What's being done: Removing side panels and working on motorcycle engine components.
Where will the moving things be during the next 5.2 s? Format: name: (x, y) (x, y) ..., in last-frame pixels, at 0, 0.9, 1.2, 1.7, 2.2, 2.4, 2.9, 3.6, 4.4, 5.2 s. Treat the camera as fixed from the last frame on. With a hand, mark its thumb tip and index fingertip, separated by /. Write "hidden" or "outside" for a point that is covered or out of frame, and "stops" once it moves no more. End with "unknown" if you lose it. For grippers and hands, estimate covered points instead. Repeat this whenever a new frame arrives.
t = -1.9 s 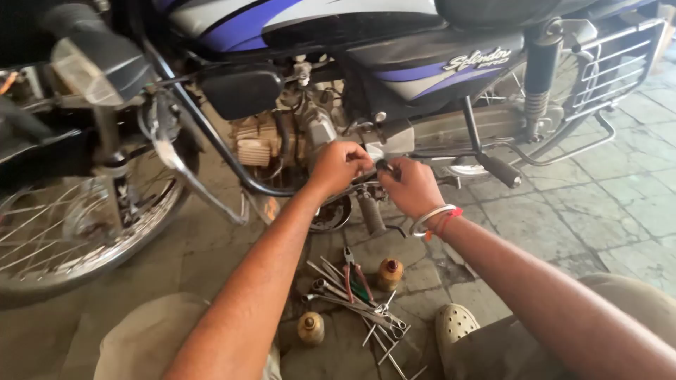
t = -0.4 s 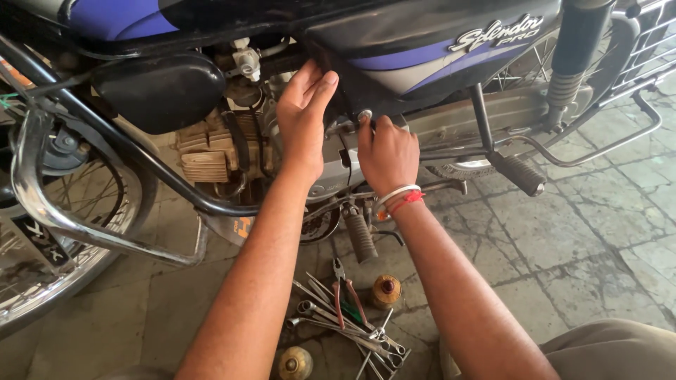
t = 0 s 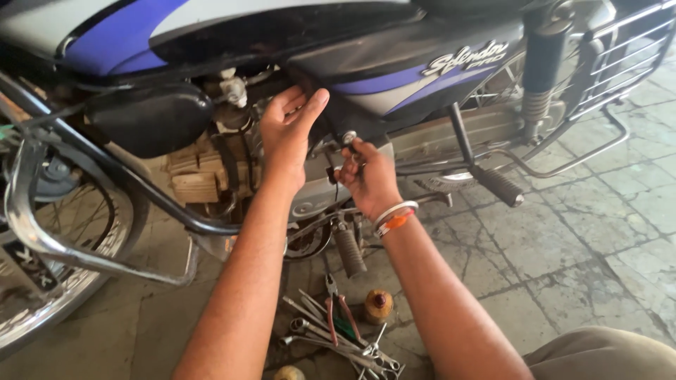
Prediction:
bunch of keys on a ring: (346, 156) (368, 155) (369, 156) (366, 156) (372, 152) stops
left hand: (323, 96)/(305, 86) (322, 50)/(303, 74) (320, 51)/(307, 97) (306, 53)/(312, 88) (321, 68)/(319, 110) (318, 69)/(317, 111) (318, 73)/(311, 102) (308, 63)/(314, 95) (319, 51)/(298, 93) (314, 53)/(307, 103)
right hand: (357, 139)/(349, 151) (362, 144)/(353, 160) (364, 146)/(356, 160) (363, 147)/(359, 160) (365, 144)/(359, 156) (395, 127)/(382, 142) (423, 114)/(400, 139) (423, 114)/(388, 136) (425, 115)/(399, 142) (438, 104)/(392, 123)

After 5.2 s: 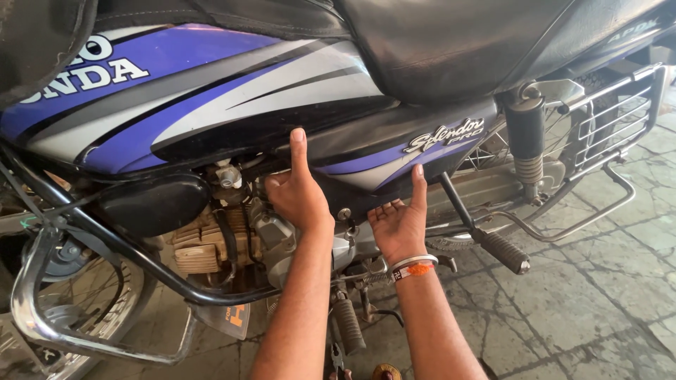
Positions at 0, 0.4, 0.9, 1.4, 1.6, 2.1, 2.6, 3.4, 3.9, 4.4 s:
black and purple Splendor Pro side panel: (391, 152) (392, 152) (392, 154) (396, 155) (402, 154) (406, 161) (401, 151) (404, 150) (402, 153) (406, 159)
left hand: (299, 135)/(297, 175) (299, 136)/(295, 177) (297, 137)/(294, 181) (299, 139)/(298, 183) (306, 137)/(312, 175) (320, 157)/(292, 163) (329, 152)/(286, 146) (336, 158)/(318, 159) (337, 162)/(311, 155) (343, 173)/(308, 167)
right hand: (420, 171)/(383, 184) (421, 171)/(385, 182) (421, 173)/(384, 181) (426, 175)/(392, 184) (436, 175)/(403, 163) (486, 164)/(484, 182) (502, 104)/(489, 96) (510, 100)/(491, 94) (514, 107)/(496, 98) (516, 115)/(475, 104)

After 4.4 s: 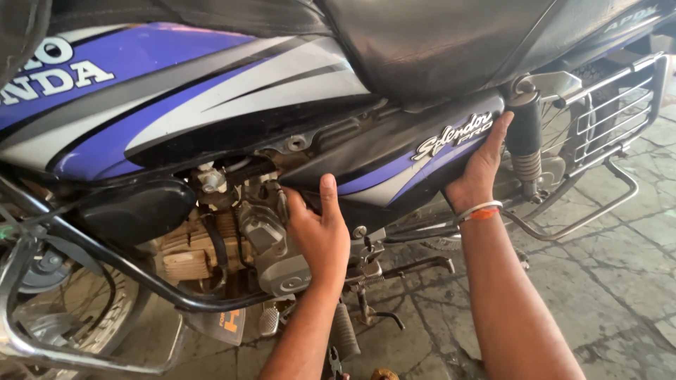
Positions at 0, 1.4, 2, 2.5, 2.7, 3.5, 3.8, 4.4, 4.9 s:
black and purple Splendor Pro side panel: (395, 166) outside outside outside outside outside stops
green-handled screwdriver: hidden (349, 371) (349, 371) (349, 371) (349, 371) (349, 371) (347, 377) outside outside
left hand: (329, 179)/(294, 172) outside (293, 313)/(271, 311) (308, 316)/(287, 306) (308, 300)/(287, 292) (293, 289)/(276, 282) (291, 294)/(274, 291) (294, 292)/(280, 290) (303, 276)/(291, 277)
right hand: (514, 114)/(471, 103) (510, 214)/(483, 205) (437, 364)/(433, 276) outside outside (335, 374)/(330, 349) (318, 363)/(318, 355) (319, 372)/(319, 363) outside

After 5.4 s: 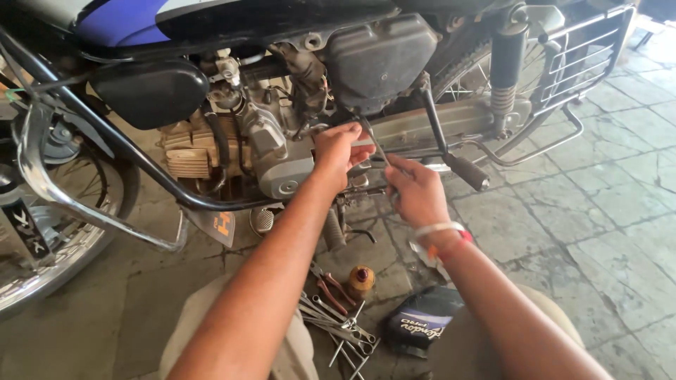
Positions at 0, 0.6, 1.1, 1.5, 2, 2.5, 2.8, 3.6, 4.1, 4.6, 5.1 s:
green-handled screwdriver: (386, 160) (377, 159) (375, 158) (375, 153) (375, 150) (375, 160) (380, 153) stops
right hand: (388, 170)/(383, 160) (376, 152)/(371, 145) (375, 152)/(370, 144) (379, 151)/(377, 142) (369, 153)/(374, 141) (378, 157)/(389, 148) (379, 159)/(391, 149) (383, 161)/(380, 159) (390, 162)/(388, 155) (390, 165)/(393, 154) (385, 160)/(391, 144)

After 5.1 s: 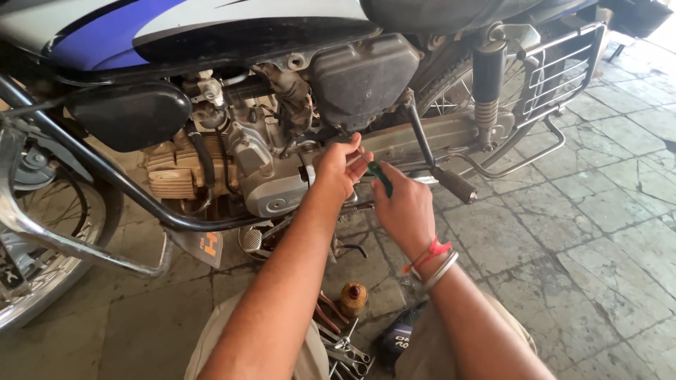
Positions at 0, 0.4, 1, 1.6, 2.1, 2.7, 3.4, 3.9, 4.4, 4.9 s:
green-handled screwdriver: (375, 169) (375, 169) (375, 170) (369, 174) (381, 176) (456, 164) (498, 181) (452, 182) (408, 159) (404, 153)
left hand: (355, 142)/(358, 139) (354, 140)/(358, 138) (356, 141)/(357, 141) (351, 145)/(356, 138) (340, 124)/(341, 128) (377, 249)/(370, 258) (324, 268)/(317, 273) (383, 274)/(372, 281) (390, 136)/(386, 131) (387, 132)/(379, 120)
right hand: (376, 181)/(382, 165) (378, 180)/(378, 173) (374, 181)/(385, 168) (375, 172)/(372, 185) (377, 184)/(393, 172) (453, 175)/(469, 158) (496, 195)/(506, 178) (462, 186)/(464, 168) (410, 161)/(414, 150) (403, 157)/(404, 151)

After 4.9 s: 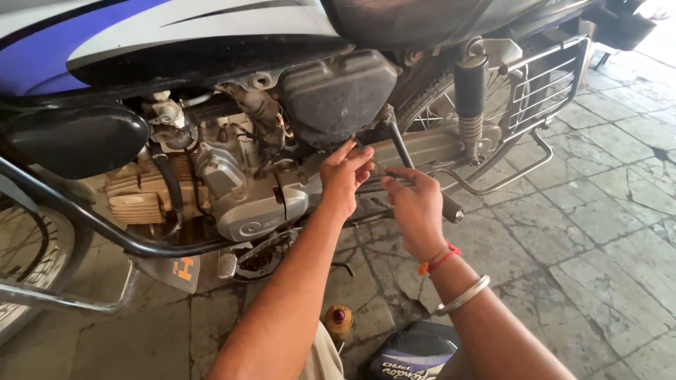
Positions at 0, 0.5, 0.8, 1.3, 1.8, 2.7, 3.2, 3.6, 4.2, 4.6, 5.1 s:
left hand: (371, 151)/(363, 137) (370, 150)/(357, 139) (368, 150)/(358, 138) (369, 146)/(369, 150) (369, 141)/(368, 145) (369, 143)/(368, 148) (371, 141)/(369, 145) (369, 138)/(368, 145) (372, 140)/(370, 147) (365, 146)/(369, 147) (361, 142)/(364, 143)
right hand: (386, 179)/(387, 172) (383, 179)/(383, 172) (386, 178)/(382, 181) (381, 186)/(387, 172) (380, 179)/(397, 169) (379, 177)/(398, 171) (383, 176)/(401, 167) (384, 178)/(404, 164) (385, 178)/(402, 164) (381, 177)/(385, 172) (370, 174)/(391, 189)

